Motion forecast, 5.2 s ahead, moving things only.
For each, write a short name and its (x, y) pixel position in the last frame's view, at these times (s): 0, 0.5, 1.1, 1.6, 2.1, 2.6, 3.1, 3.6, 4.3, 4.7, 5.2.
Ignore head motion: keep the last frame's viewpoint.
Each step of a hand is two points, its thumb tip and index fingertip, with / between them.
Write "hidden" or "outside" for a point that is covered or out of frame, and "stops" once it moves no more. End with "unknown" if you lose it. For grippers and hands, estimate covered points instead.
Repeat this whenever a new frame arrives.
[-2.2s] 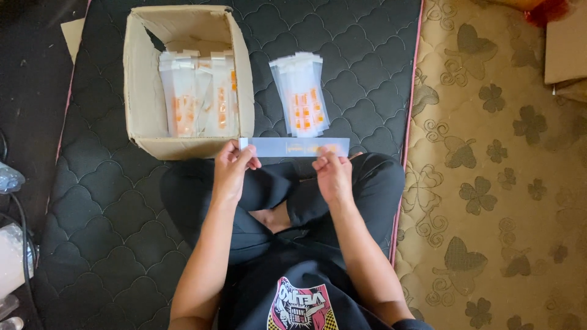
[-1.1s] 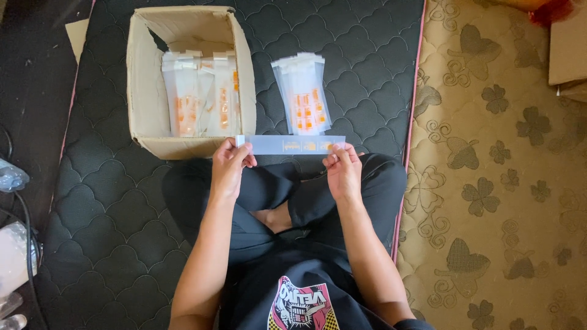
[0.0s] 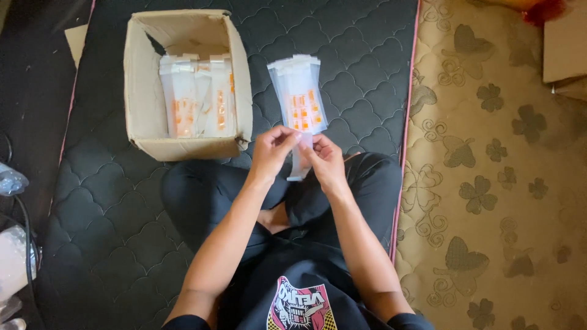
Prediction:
clear plastic sleeve with orange print: (301, 158) (292, 158) (292, 156) (293, 156) (291, 158) (302, 174) (298, 152) (292, 146) (291, 147) (291, 147) (292, 113)
left hand: (302, 135)/(301, 135) (288, 107)/(287, 110) (288, 107)/(288, 110) (293, 108)/(293, 110) (292, 110)/(292, 112) (292, 169)/(293, 172) (300, 129)/(300, 129) (292, 106)/(291, 113) (290, 108)/(289, 113) (288, 108)/(288, 114) (288, 73)/(287, 74)
right hand: (301, 143)/(303, 143) (302, 180)/(301, 176) (300, 193)/(298, 189) (302, 193)/(301, 190) (299, 196)/(298, 196) (314, 173)/(308, 173) (321, 143)/(303, 140) (311, 177)/(299, 178) (307, 191)/(296, 193) (306, 191)/(296, 193) (294, 150)/(301, 156)

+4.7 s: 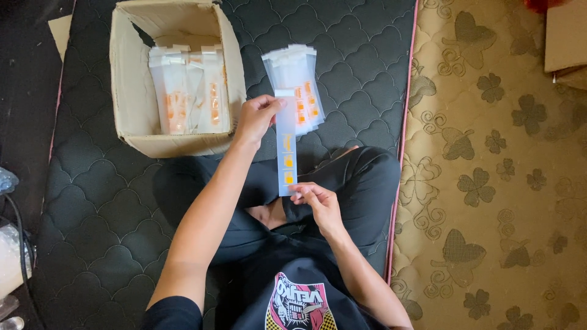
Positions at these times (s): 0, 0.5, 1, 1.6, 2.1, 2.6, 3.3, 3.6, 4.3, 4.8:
clear plastic sleeve with orange print: (287, 143) (289, 107) (280, 94) (271, 88) (271, 88) (271, 88) hidden hidden hidden hidden
clear plastic sleeve with orange print: hidden hidden hidden hidden hidden (201, 110) (209, 131) (261, 169) (285, 162) (281, 151)
left hand: (285, 102)/(284, 108) (284, 65)/(283, 67) (275, 65)/(272, 62) (301, 83)/(298, 82) (195, 90)/(193, 92) (187, 98)/(194, 101) (213, 129)/(210, 124) (241, 154)/(238, 157) (243, 150)/(244, 154) (240, 145)/(241, 150)
right hand: (303, 188)/(293, 190) (291, 146)/(298, 152) (282, 122)/(286, 125) (280, 108)/(284, 111) (189, 97)/(192, 97) (196, 92)/(210, 91) (217, 139)/(216, 133) (259, 163)/(256, 158) (332, 161)/(331, 161) (331, 154)/(331, 151)

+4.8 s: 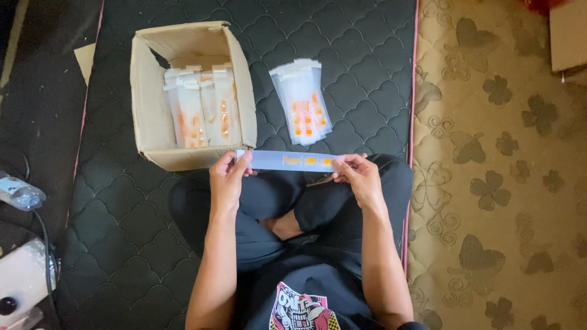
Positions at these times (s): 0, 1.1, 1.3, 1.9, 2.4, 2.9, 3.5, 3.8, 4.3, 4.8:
clear plastic sleeve with orange print: (289, 161) (307, 164) (310, 171) (312, 163) (303, 172) (305, 173) (309, 163) (315, 163) (325, 174) (310, 165)
left hand: (249, 157)/(250, 161) (271, 180)/(271, 178) (295, 202)/(293, 192) (304, 129)/(303, 132) (294, 122)/(294, 121) (295, 123)/(296, 122) (281, 128)/(283, 125) (266, 152)/(268, 149) (285, 174)/(285, 178) (260, 168)/(260, 168)
right hand: (338, 163)/(337, 160) (341, 147)/(343, 142) (331, 145)/(332, 140) (306, 165)/(310, 163) (304, 208)/(307, 205) (308, 208)/(309, 207) (326, 196)/(326, 194) (350, 173)/(351, 172) (290, 174)/(293, 175) (331, 158)/(339, 158)

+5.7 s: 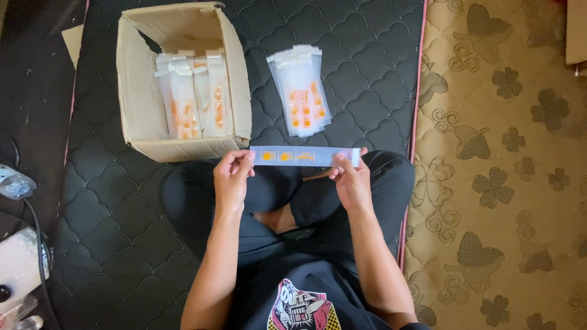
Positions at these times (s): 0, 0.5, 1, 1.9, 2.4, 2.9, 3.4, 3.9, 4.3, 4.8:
clear plastic sleeve with orange print: (305, 157) (310, 156) (307, 156) (292, 155) (297, 155) (298, 156) (298, 158) (305, 158) (306, 157) (300, 164)
left hand: (253, 155)/(254, 153) (257, 161)/(259, 159) (290, 162)/(291, 153) (286, 114)/(285, 116) (294, 115)/(294, 116) (294, 115)/(294, 115) (292, 118)/(291, 117) (300, 161)/(295, 159) (305, 131)/(303, 128) (295, 112)/(295, 112)
right hand: (338, 154)/(340, 154) (343, 152)/(347, 150) (304, 155)/(307, 149) (303, 199)/(301, 192) (304, 200)/(304, 195) (306, 200)/(305, 195) (304, 202)/(303, 201) (326, 165)/(310, 162) (319, 157)/(307, 149) (312, 183)/(301, 178)

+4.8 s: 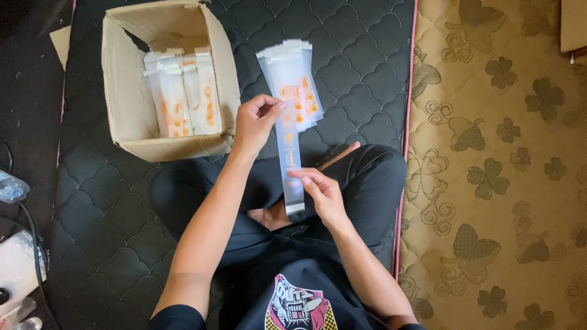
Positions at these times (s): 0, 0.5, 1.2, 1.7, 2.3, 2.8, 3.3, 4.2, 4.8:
clear plastic sleeve with orange print: (290, 158) (291, 158) (293, 155) (314, 155) (297, 159) (291, 156) (295, 159) (312, 156) (290, 168)
left hand: (284, 105)/(283, 105) (284, 107)/(284, 106) (281, 104)/(281, 104) (263, 149)/(264, 149) (245, 162)/(244, 161) (240, 158)/(240, 157) (243, 160)/(243, 158) (284, 192)/(286, 183) (284, 134)/(282, 138)
right hand: (302, 177)/(291, 173) (305, 193)/(294, 190) (301, 193)/(301, 185) (327, 156)/(354, 140) (296, 156)/(298, 157) (318, 152)/(325, 153) (322, 157)/(330, 158) (312, 139)/(313, 141) (286, 164)/(289, 163)

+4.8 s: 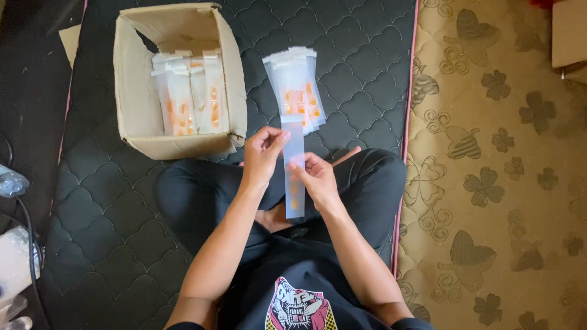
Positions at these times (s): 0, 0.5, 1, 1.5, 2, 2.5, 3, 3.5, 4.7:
clear plastic sleeve with orange print: (294, 168) (286, 156) (287, 156) (286, 156) (296, 154) (292, 163) (281, 155) (282, 155) (299, 172)
left hand: (289, 134)/(288, 138) (280, 122)/(278, 126) (279, 121)/(278, 123) (279, 122)/(278, 125) (270, 151)/(266, 148) (268, 165)/(267, 167) (251, 158)/(250, 157) (250, 157)/(250, 156) (287, 182)/(284, 168)
right hand: (291, 164)/(293, 163) (286, 202)/(289, 199) (290, 201)/(292, 200) (291, 200)/(293, 199) (316, 169)/(319, 172) (284, 163)/(289, 169) (326, 153)/(328, 153) (328, 154)/(330, 154) (310, 146)/(311, 143)

